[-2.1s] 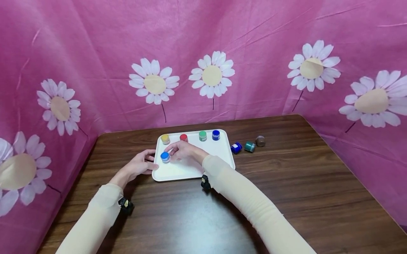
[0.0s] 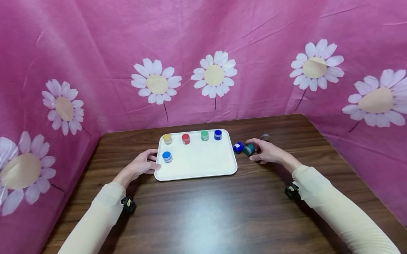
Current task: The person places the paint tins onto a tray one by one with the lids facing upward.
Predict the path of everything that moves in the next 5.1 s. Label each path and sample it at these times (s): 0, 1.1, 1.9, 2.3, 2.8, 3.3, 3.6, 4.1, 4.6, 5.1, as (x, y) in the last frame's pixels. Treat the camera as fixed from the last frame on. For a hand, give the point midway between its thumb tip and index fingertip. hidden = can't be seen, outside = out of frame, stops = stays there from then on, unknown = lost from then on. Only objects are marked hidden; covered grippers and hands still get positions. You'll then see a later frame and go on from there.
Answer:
dark green paint tin: (249, 149) (250, 153) (250, 153) (247, 150) (224, 143) (201, 144) (195, 147) (189, 151) stops
right hand: (253, 152) (251, 158) (251, 158) (248, 153) (224, 147) (201, 149) (195, 152) (190, 153) (189, 157) (190, 157)

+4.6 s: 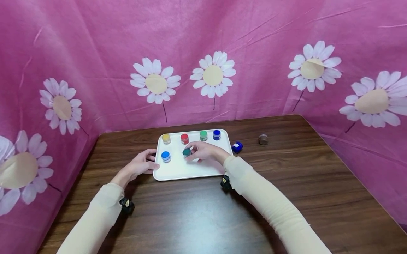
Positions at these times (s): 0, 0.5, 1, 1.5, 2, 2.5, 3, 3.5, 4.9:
right hand: (188, 157) (189, 157) (188, 156) (188, 156) (188, 155) (192, 156) (222, 142) (243, 144) (240, 148)

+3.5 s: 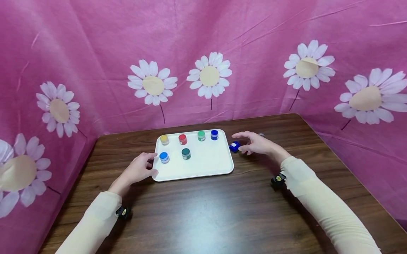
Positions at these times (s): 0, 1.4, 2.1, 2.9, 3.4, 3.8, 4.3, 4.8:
dark blue paint tin: (235, 147) (234, 147) (235, 147) (235, 148) (235, 148) (235, 149) (231, 143) (217, 144)
right hand: (240, 144) (237, 147) (237, 148) (238, 150) (237, 150) (237, 151) (234, 145) (220, 146)

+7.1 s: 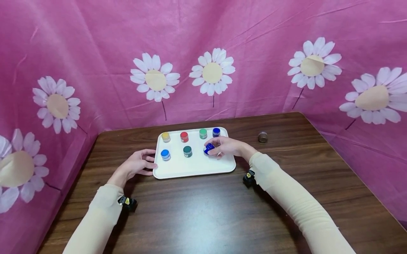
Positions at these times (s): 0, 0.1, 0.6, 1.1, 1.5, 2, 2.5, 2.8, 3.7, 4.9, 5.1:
right hand: (210, 151) (210, 151) (209, 154) (209, 155) (209, 155) (210, 155) (210, 154) (213, 153) (262, 127) (263, 137) (263, 137)

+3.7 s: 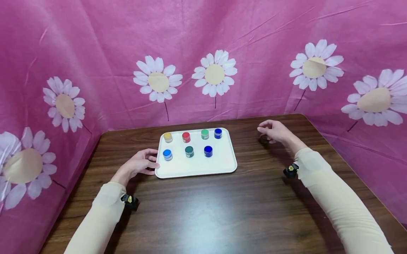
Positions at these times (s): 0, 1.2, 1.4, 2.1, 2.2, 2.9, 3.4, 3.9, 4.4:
brown paint tin: (264, 139) (263, 136) (263, 137) (264, 136) (263, 135) (243, 137) (230, 140) (225, 144) (224, 147)
right hand: (264, 128) (265, 138) (265, 138) (266, 138) (265, 138) (245, 138) (232, 142) (227, 148) (227, 151)

